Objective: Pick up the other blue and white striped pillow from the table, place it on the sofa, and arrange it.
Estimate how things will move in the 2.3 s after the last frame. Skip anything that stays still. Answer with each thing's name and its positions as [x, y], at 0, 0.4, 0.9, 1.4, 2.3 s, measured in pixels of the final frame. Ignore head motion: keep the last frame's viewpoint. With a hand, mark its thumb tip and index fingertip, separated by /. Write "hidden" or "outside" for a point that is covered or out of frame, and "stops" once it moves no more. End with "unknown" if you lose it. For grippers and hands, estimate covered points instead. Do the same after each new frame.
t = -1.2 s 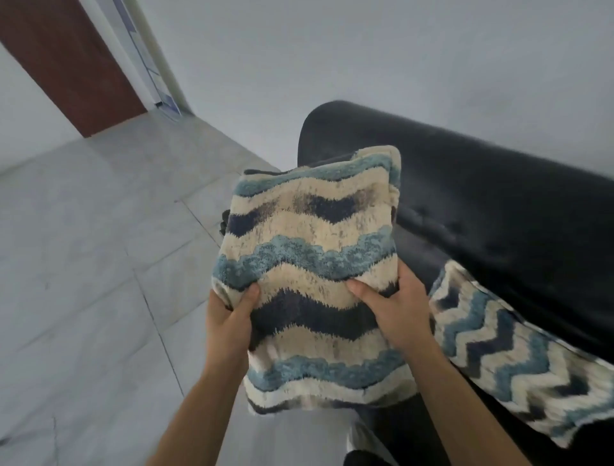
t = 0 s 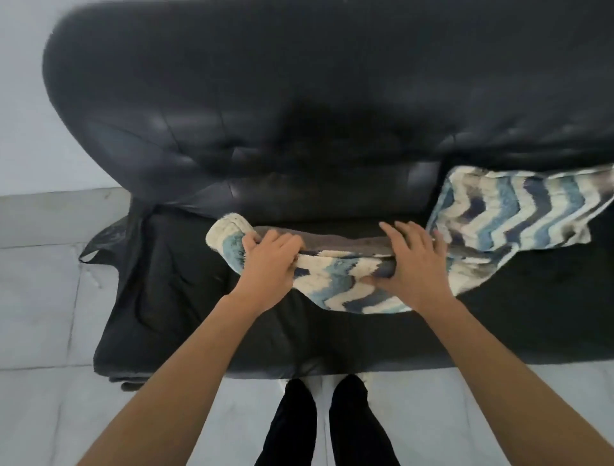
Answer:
blue and white striped pillow: [350, 274] [314, 233] [313, 221] [308, 209] [308, 204]
left hand: [300, 268]/[295, 257] [269, 230]/[262, 216] [270, 217]/[267, 209] [282, 232]/[266, 213] [288, 234]/[251, 229]
right hand: [365, 279]/[384, 232] [366, 224]/[360, 203] [357, 215]/[358, 200] [331, 228]/[347, 208] [329, 235]/[371, 222]

